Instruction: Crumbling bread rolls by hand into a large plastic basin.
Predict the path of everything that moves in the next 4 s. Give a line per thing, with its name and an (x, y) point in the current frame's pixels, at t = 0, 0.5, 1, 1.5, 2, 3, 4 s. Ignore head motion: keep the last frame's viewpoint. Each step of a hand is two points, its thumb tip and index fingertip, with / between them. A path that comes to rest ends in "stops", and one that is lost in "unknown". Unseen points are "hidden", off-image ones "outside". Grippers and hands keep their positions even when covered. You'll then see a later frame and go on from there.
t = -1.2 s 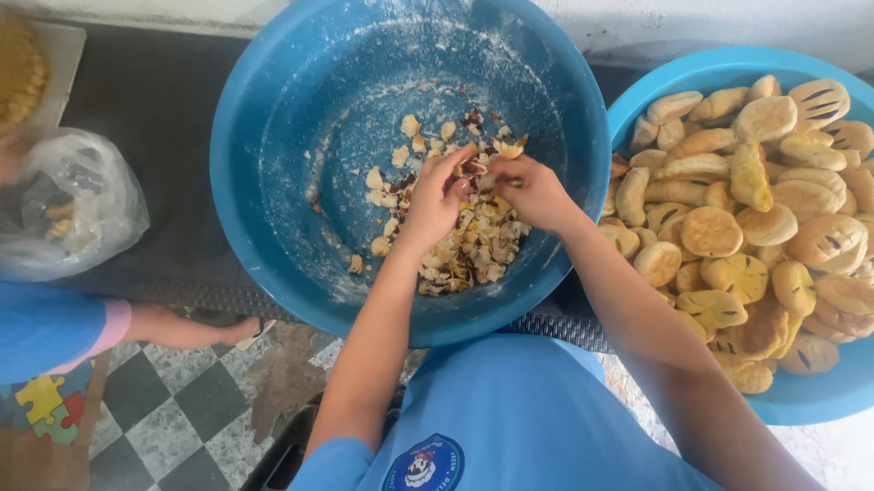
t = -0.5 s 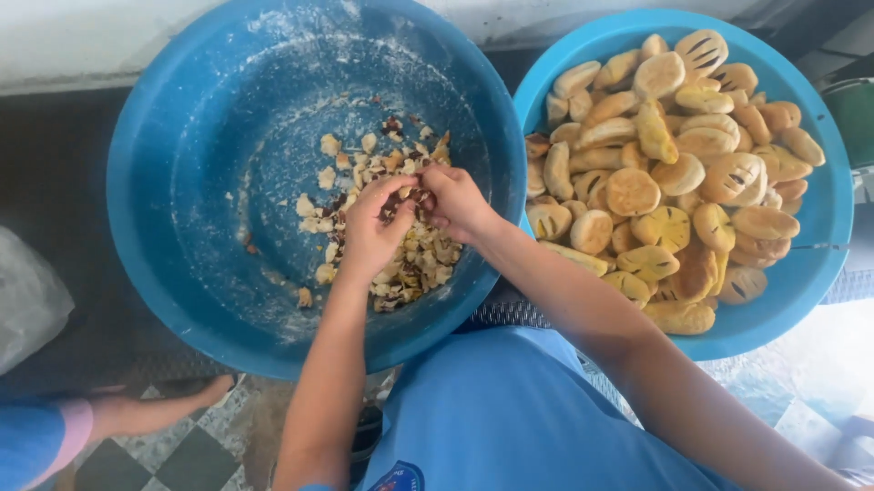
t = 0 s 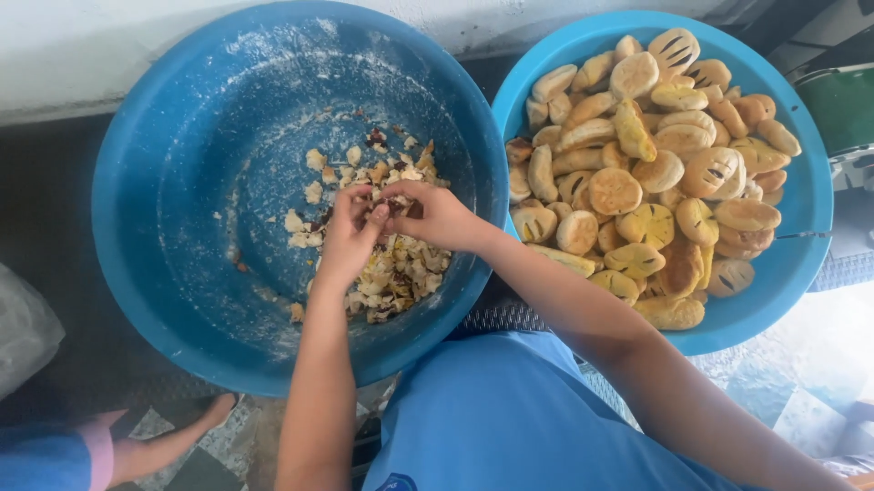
yellow oblong bread roll: (632, 131) (632, 131) (632, 131) (614, 100) (396, 203) (403, 199) (394, 205)
left hand: (382, 204)/(367, 191) (377, 207)/(386, 200) (373, 211)/(370, 196) (367, 205)/(365, 182) (406, 239)/(387, 186) (396, 209)/(387, 176) (402, 220)/(388, 182)
right hand: (392, 220)/(376, 193) (425, 183)/(404, 182) (507, 165)/(499, 152) (618, 118)/(631, 117) (376, 194)/(400, 180) (411, 183)/(403, 188) (402, 208)/(404, 190)

